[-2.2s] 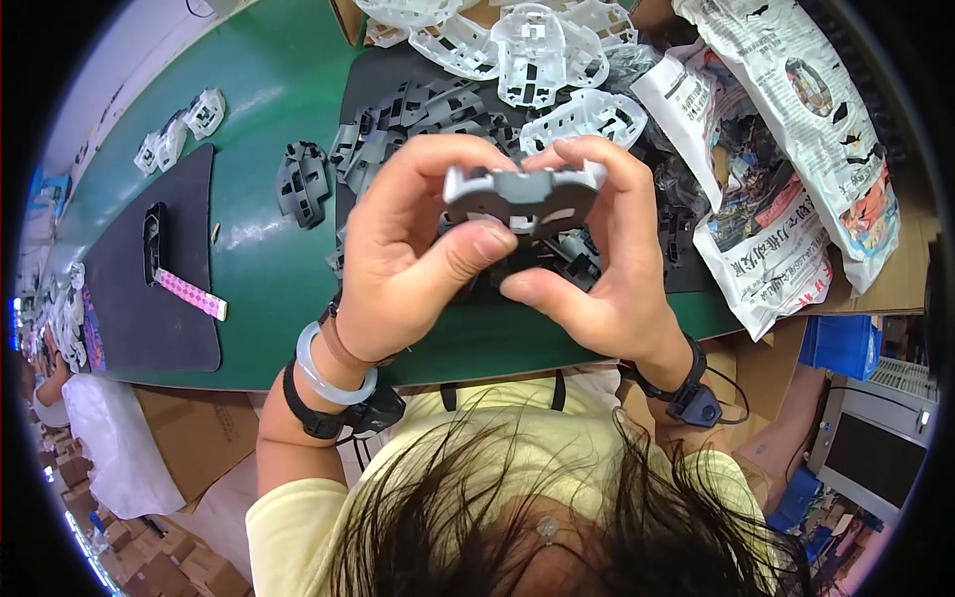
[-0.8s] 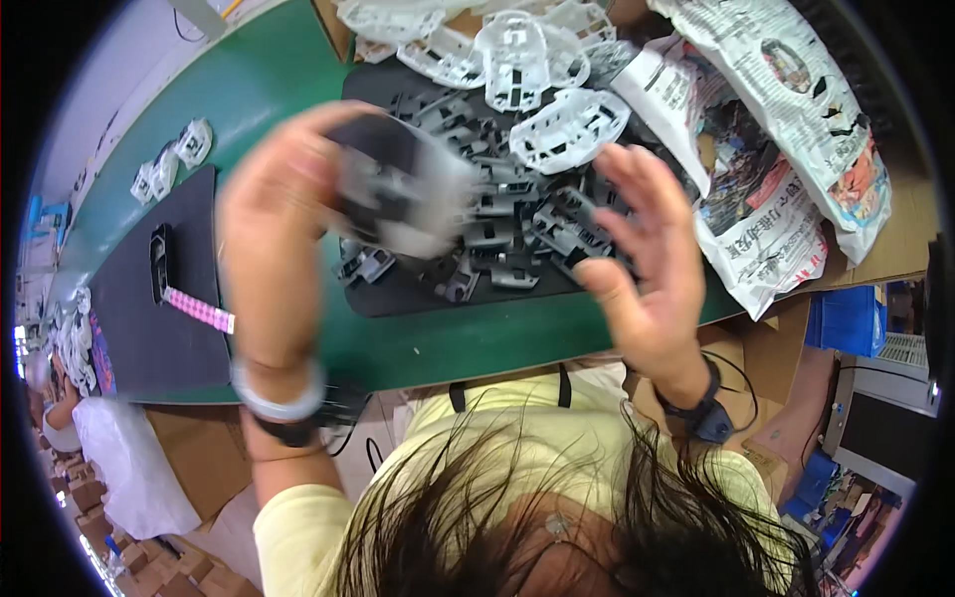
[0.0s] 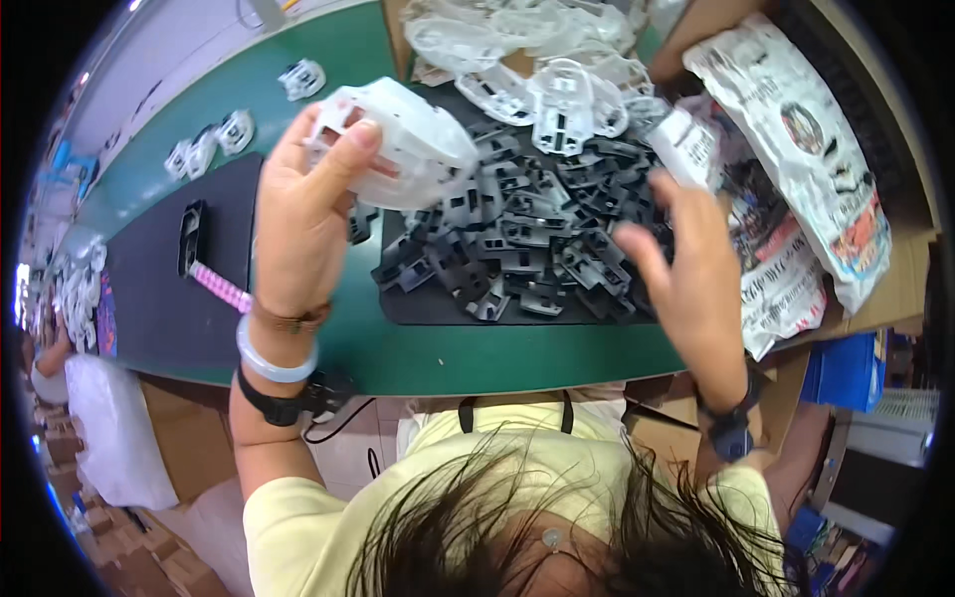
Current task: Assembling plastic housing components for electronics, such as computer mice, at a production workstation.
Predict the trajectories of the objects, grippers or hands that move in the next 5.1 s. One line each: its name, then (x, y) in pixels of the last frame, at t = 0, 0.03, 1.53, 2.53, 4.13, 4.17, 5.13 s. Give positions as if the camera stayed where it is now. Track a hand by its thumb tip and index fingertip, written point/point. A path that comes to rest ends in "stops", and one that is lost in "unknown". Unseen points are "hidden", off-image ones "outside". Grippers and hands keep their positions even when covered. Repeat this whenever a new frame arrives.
white plastic mouse shell: (394, 143) (405, 152) (553, 240) (567, 219) (269, 112) stops
black plastic mouse cover: hidden hidden (553, 235) (575, 240) (296, 89) stops
white plastic mouse shell: (563, 106) (563, 106) (563, 106) (563, 106) (477, 170) (489, 176) (512, 197)
black plastic mouse cover: hidden hidden hidden hidden (644, 174) (632, 200) (508, 174)
left hand: (369, 120)/(376, 101) (381, 121)/(391, 104) (561, 281)/(546, 187) (533, 253)/(530, 200) (445, 134)/(481, 127) (444, 135)/(492, 131) (485, 173)/(484, 138)
right hand: (625, 232)/(660, 180) (619, 242)/(650, 198) (528, 283)/(573, 188) (600, 291)/(618, 217) (650, 187)/(637, 165) (645, 196)/(631, 172) (565, 405)/(550, 383)

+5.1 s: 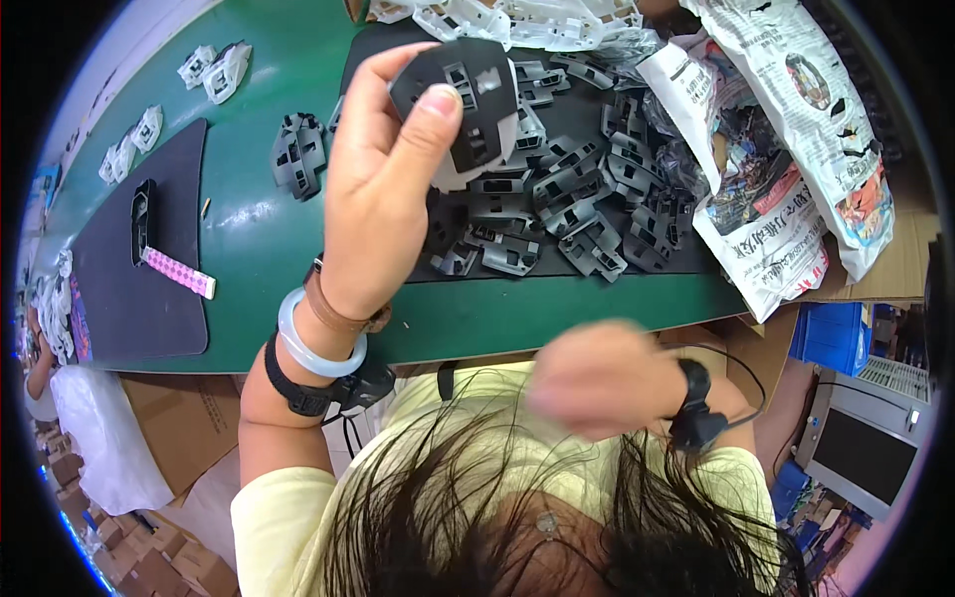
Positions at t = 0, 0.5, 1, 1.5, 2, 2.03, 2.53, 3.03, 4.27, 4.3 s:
white plastic mouse shell: (470, 131) (539, 182) (552, 185) (588, 220) (368, 124) (333, 104) (176, 143) stops
black plastic mouse cover: (460, 101) (540, 176) (551, 185) (597, 282) (391, 76) (347, 43) hidden hidden hidden hidden
left hand: (430, 100)/(431, 64) (523, 228)/(519, 112) (551, 248)/(543, 159) (556, 311)/(573, 205) (297, 238)/(210, 163) (254, 268)/(192, 223) (255, 344)/(236, 354) (256, 345)/(249, 358) (231, 349)/(229, 355) (229, 352)/(228, 358)
right hand: (544, 367)/(526, 343) (541, 261)/(622, 124) (535, 230)/(595, 152) (636, 300)/(629, 215) (434, 45)/(416, 50) (378, 15)/(369, 30) (185, 123)/(210, 67) (169, 320)/(180, 287) (225, 381)/(180, 346) (226, 384)/(180, 347)

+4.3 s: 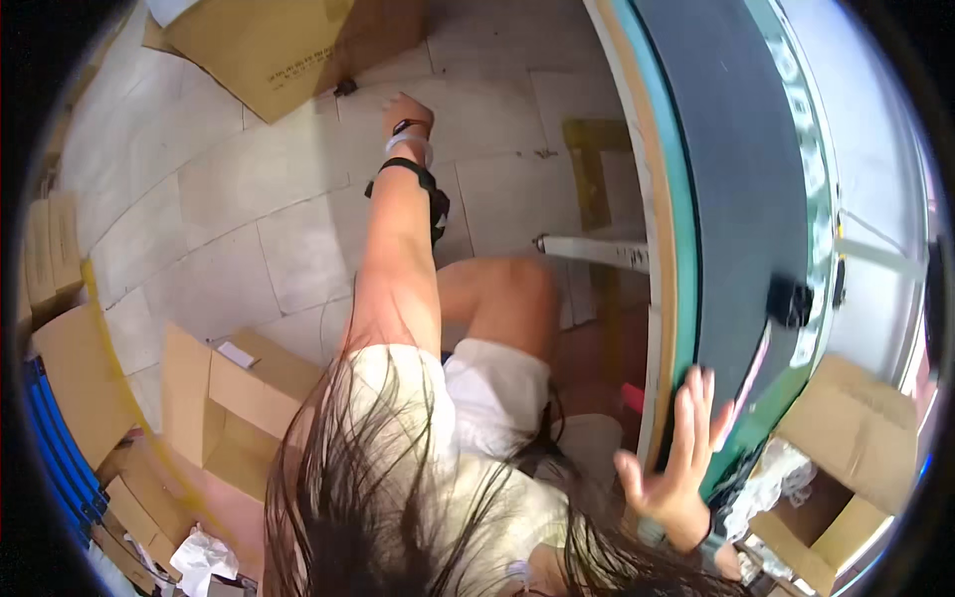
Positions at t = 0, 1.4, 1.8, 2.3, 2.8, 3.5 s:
black plastic mouse cover: (346, 88) hidden hidden hidden (447, 418) (719, 521)
left hand: (419, 112)/(406, 104) (390, 256)/(386, 252) (392, 374)/(392, 364) (610, 294)/(610, 278) (480, 458)/(484, 449) (710, 525)/(716, 519)
right hand: (621, 454)/(687, 388) (667, 494)/(707, 437) (690, 530)/(700, 527) (726, 538)/(738, 529) (659, 585)/(669, 582) (642, 566)/(654, 561)

